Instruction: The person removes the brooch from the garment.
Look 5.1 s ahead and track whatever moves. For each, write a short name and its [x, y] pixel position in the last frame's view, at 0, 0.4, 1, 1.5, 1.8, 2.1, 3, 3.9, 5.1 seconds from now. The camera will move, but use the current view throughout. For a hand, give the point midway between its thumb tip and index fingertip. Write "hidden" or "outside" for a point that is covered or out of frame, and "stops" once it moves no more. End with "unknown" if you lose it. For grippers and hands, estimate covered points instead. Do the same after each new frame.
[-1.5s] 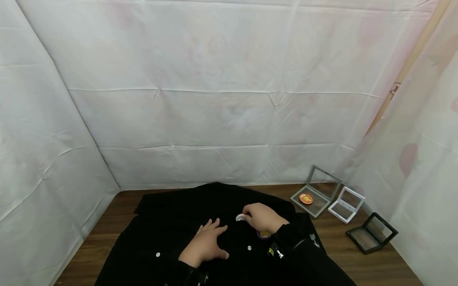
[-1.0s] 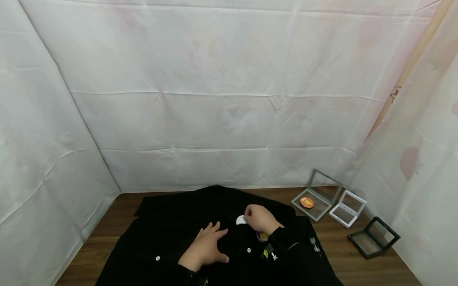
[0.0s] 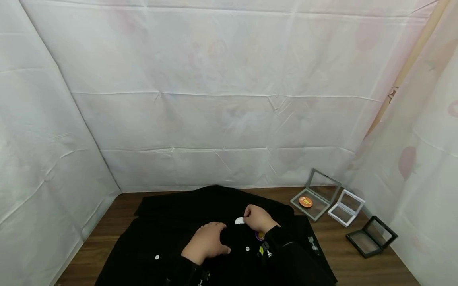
left hand: [227, 241] [234, 235] stops
right hand: [244, 221] [244, 221] [244, 221] [243, 221] [243, 220] [242, 221] [240, 237] stops

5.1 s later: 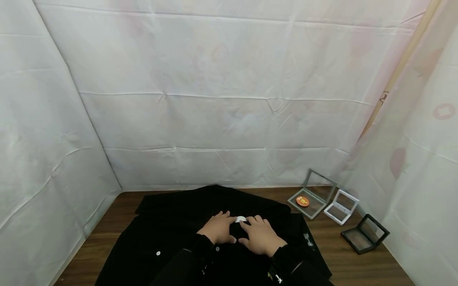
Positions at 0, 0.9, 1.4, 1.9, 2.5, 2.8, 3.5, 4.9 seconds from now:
right hand: [238, 234] [239, 220] [240, 219] [242, 219] [242, 220] [242, 220] [242, 221] [236, 219]

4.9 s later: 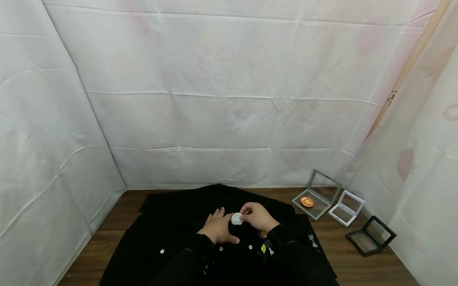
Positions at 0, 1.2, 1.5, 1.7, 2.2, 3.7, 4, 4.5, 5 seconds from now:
red round brooch with white back: [237, 218] [239, 214] [241, 217] [240, 221] [240, 224] [241, 243] [240, 240] [237, 229] [238, 230]
left hand: [236, 229] [233, 230] [232, 227] [234, 237] [228, 225] [236, 246] [234, 242] [230, 234] [231, 234]
right hand: [240, 219] [242, 213] [244, 216] [242, 219] [243, 221] [237, 245] [236, 241] [235, 236] [237, 234]

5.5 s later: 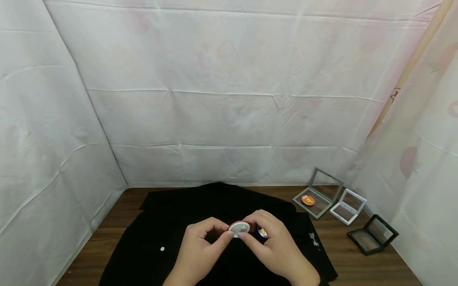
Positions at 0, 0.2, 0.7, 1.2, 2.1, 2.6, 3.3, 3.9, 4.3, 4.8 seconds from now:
right hand: [238, 233] [238, 232] [239, 233] [240, 233] [240, 232] [239, 231] [239, 233] [241, 232] [241, 233] [247, 231]

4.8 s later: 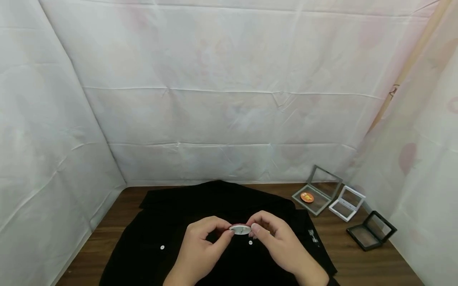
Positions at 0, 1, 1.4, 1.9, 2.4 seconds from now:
red round brooch with white back: [240, 229] [243, 241] [245, 240] [264, 237] [291, 221]
left hand: [234, 234] [242, 242] [243, 241] [227, 240] [221, 242]
right hand: [248, 229] [244, 245] [246, 245] [260, 243] [289, 226]

